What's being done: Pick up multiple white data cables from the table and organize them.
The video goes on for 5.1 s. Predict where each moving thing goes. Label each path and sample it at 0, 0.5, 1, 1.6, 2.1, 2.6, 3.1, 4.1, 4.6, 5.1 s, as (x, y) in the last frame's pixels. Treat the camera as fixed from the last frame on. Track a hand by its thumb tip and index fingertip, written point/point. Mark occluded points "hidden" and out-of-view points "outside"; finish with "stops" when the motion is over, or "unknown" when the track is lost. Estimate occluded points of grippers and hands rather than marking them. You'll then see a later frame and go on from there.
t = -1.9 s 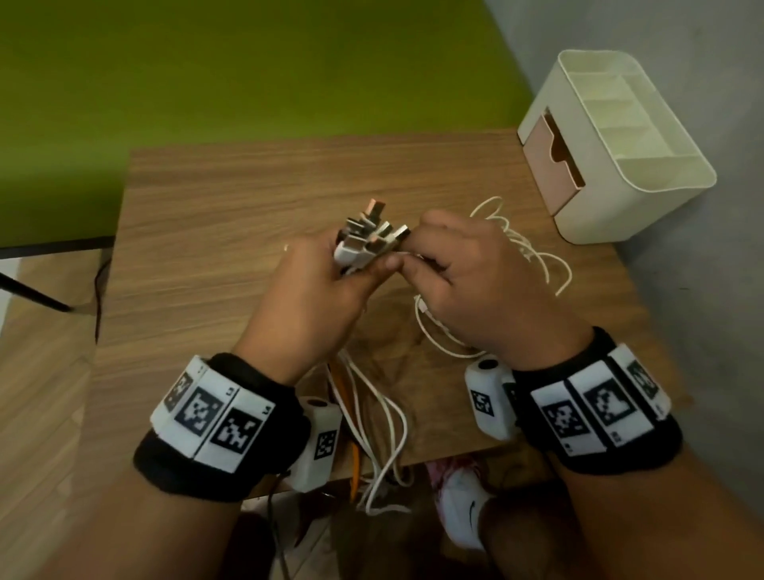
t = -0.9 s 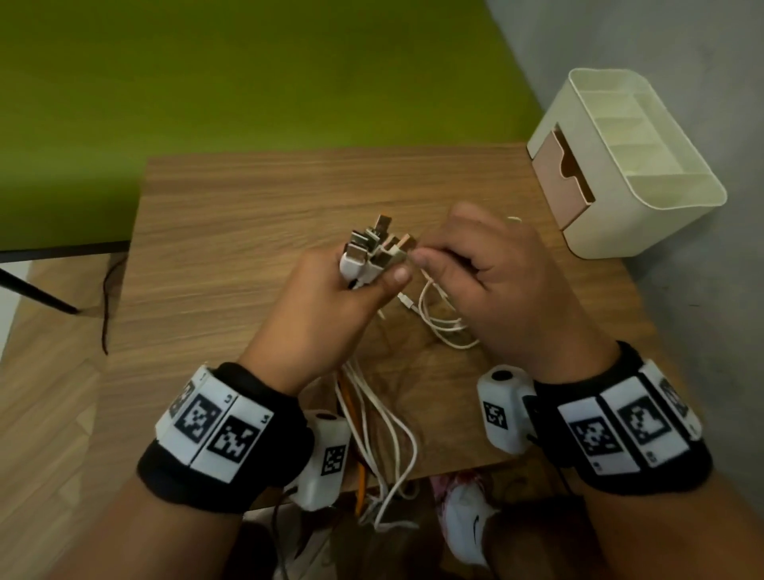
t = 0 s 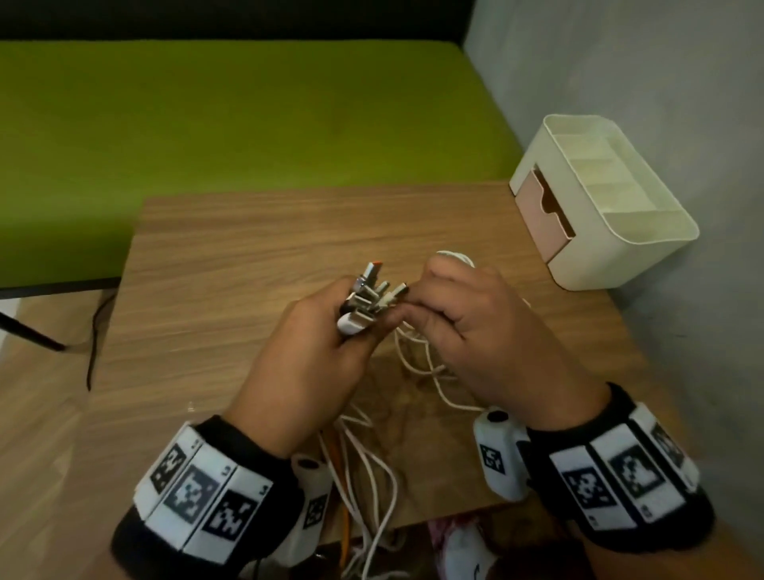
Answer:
bundle of USB cables: (366, 305) (313, 282) (330, 286) (332, 285) (289, 288) (356, 314) (249, 257) (257, 258) (156, 236) (318, 285)
tangle of white data cables: (439, 335) (453, 332) (435, 348) (422, 367) (452, 337) (472, 295) (438, 324) (443, 337) (476, 338) (431, 347)
left hand: (402, 316)/(394, 309) (349, 285)/(343, 303) (363, 285)/(361, 305) (370, 286)/(362, 308) (321, 285)/(319, 309) (407, 307)/(404, 299) (294, 247)/(302, 271) (310, 263)/(316, 287) (216, 224)/(220, 248) (366, 299)/(356, 325)
right hand: (399, 300)/(393, 311) (432, 293)/(425, 298) (405, 315)/(405, 313) (408, 316)/(382, 272) (416, 301)/(396, 301) (403, 318)/(388, 313) (416, 301)/(414, 312) (423, 321)/(428, 309) (496, 281)/(502, 298) (378, 315)/(370, 300)

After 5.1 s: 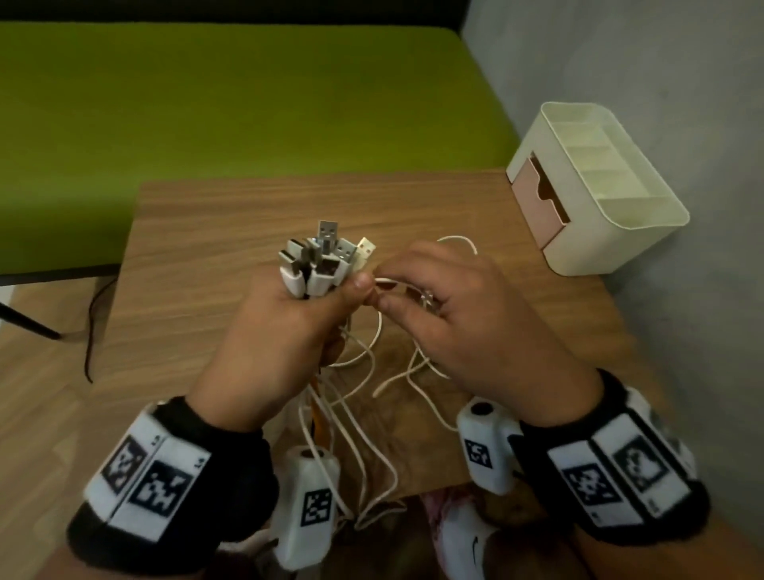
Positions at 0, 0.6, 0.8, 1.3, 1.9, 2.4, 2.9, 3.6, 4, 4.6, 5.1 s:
bundle of USB cables: (322, 265) (337, 404) hidden hidden hidden hidden hidden hidden hidden (414, 350) (363, 263)
tangle of white data cables: (430, 329) (496, 353) (496, 353) (496, 353) (496, 353) (496, 353) (496, 353) (496, 353) (496, 353) (496, 353) (456, 340)
left hand: (368, 278)/(359, 305) (430, 401)/(462, 431) unknown
right hand: (380, 295)/(372, 281) (528, 476)/(495, 424) outside unknown

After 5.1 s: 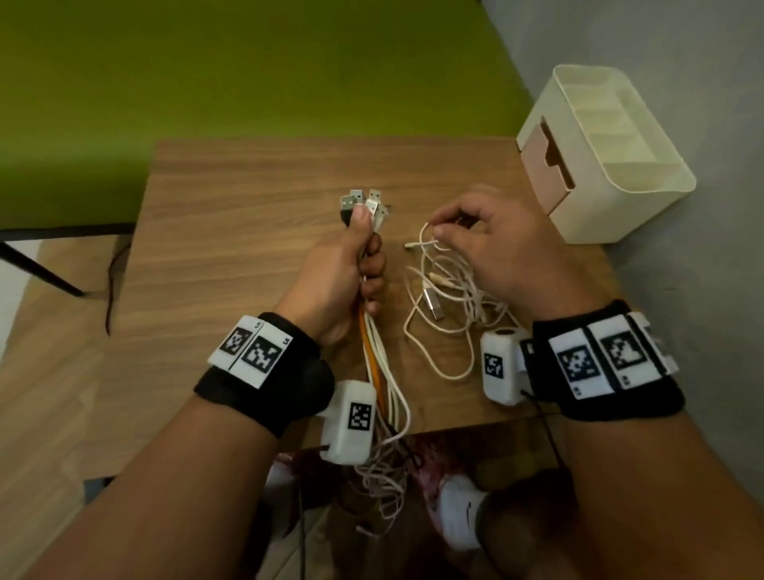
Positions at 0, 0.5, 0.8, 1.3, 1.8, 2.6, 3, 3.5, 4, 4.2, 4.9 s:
bundle of USB cables: (363, 213) (384, 220) (380, 215) (369, 209) (363, 205) (360, 203) (349, 201) (356, 195) (351, 197) (345, 198) (370, 206)
tangle of white data cables: (450, 293) (448, 291) (450, 281) (454, 269) (454, 269) (440, 266) (437, 281) (451, 292) (455, 296) (454, 295) (495, 257)
left hand: (359, 201)/(371, 246) (388, 215)/(398, 251) (381, 215)/(393, 250) (374, 211)/(387, 241) (370, 208)/(384, 237) (371, 208)/(384, 232) (361, 203)/(390, 230) (362, 200)/(387, 217) (358, 197)/(383, 213) (351, 197)/(376, 211) (400, 234)/(385, 241)
right hand: (432, 225)/(427, 223) (440, 252)/(432, 237) (458, 226)/(448, 220) (484, 177)/(471, 162) (473, 186)/(487, 206) (458, 187)/(441, 187) (409, 238)/(384, 224) (389, 255)/(393, 250) (390, 270)/(390, 268) (386, 271)/(387, 267) (400, 230)/(404, 222)

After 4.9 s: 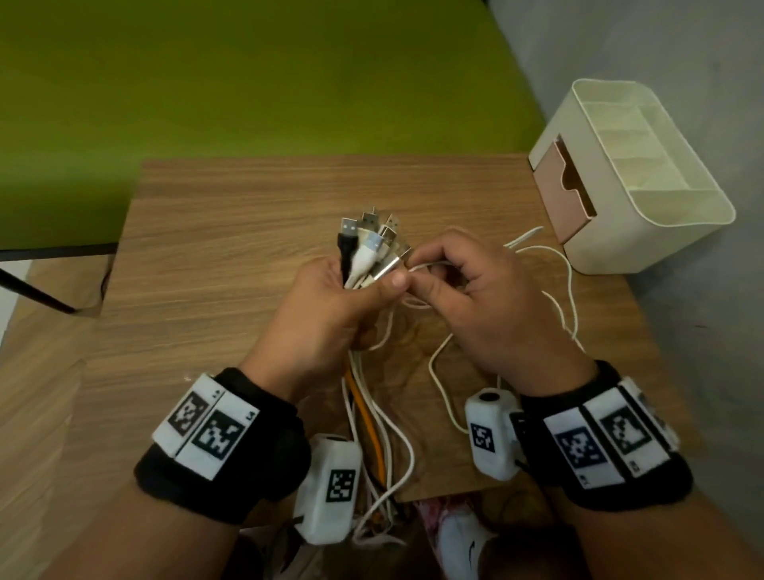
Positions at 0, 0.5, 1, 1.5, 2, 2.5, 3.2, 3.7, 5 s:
bundle of USB cables: (370, 251) (330, 237) (345, 239) (324, 236) (303, 223) (366, 264) (356, 264) (280, 225) (315, 230)
tangle of white data cables: (513, 305) (487, 316) (527, 283) (523, 271) (470, 300) (523, 278) (509, 276) (510, 279) (459, 303)
left hand: (405, 282)/(387, 292) (366, 268)/(346, 274) (375, 263)/(359, 284) (347, 252)/(347, 240) (344, 250)/(343, 274) (386, 288)/(382, 292) (373, 277)/(375, 287) (323, 250)/(324, 265) (350, 250)/(345, 274)
right hand: (405, 275)/(409, 265) (434, 246)/(438, 257) (389, 270)/(400, 277) (405, 292)/(406, 303) (405, 255)/(411, 273) (407, 266)/(405, 272) (384, 281)/(394, 305) (416, 253)/(415, 273) (388, 267)/(391, 281)

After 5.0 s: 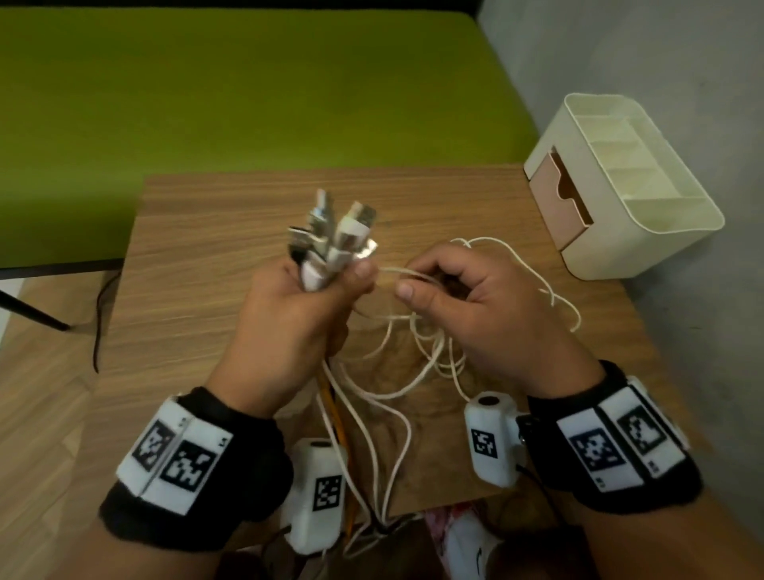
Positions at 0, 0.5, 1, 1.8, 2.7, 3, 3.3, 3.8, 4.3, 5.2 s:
bundle of USB cables: (331, 245) (351, 263) (271, 225) (298, 237) (204, 414) hidden hidden hidden hidden hidden
tangle of white data cables: (466, 311) (494, 285) (472, 290) (422, 302) (538, 391) stops
left hand: (364, 264)/(360, 287) (375, 278)/(368, 295) (315, 240)/(317, 269) (335, 255)/(324, 282) (339, 496)/(328, 397) unknown
right hand: (401, 279)/(403, 293) (391, 281)/(400, 310) (412, 259)/(404, 278) (413, 263)/(408, 273) (547, 524)/(545, 570) outside outside outside unknown

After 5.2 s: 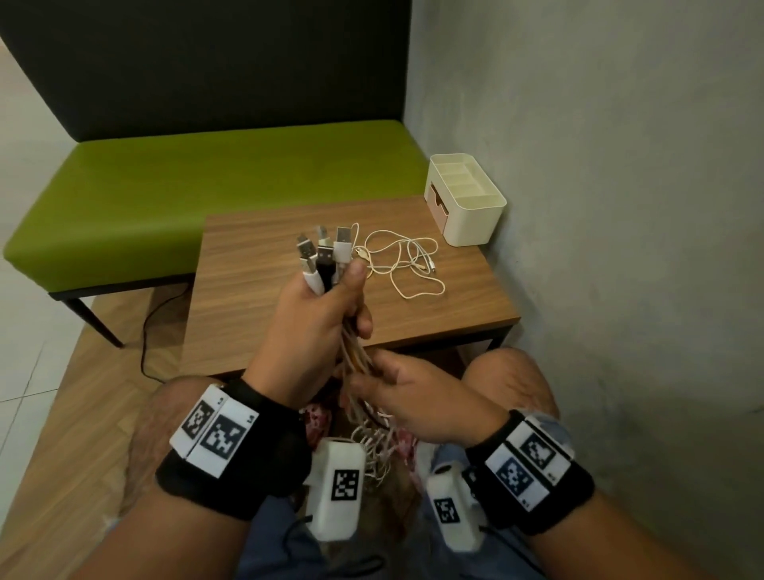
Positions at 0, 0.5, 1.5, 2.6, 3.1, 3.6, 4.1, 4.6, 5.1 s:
bundle of USB cables: (326, 261) (304, 264) (359, 310) (357, 284) (363, 297) (360, 305) (348, 298) (331, 291) (332, 222)
left hand: (364, 258)/(356, 288) (347, 271)/(330, 290) (376, 333)/(383, 314) (367, 298)/(383, 307) (374, 311)/(385, 318) (379, 321)/(380, 327) (371, 316)/(375, 318) (336, 283)/(349, 298) (325, 215)/(352, 226)
right hand: (343, 381)/(334, 374) (351, 412)/(359, 400) (367, 310)/(361, 291) (371, 286)/(378, 253) (381, 281)/(400, 254) (376, 293)/(354, 265) (361, 291)/(342, 266) (339, 285)/(326, 269) (364, 222)/(359, 214)

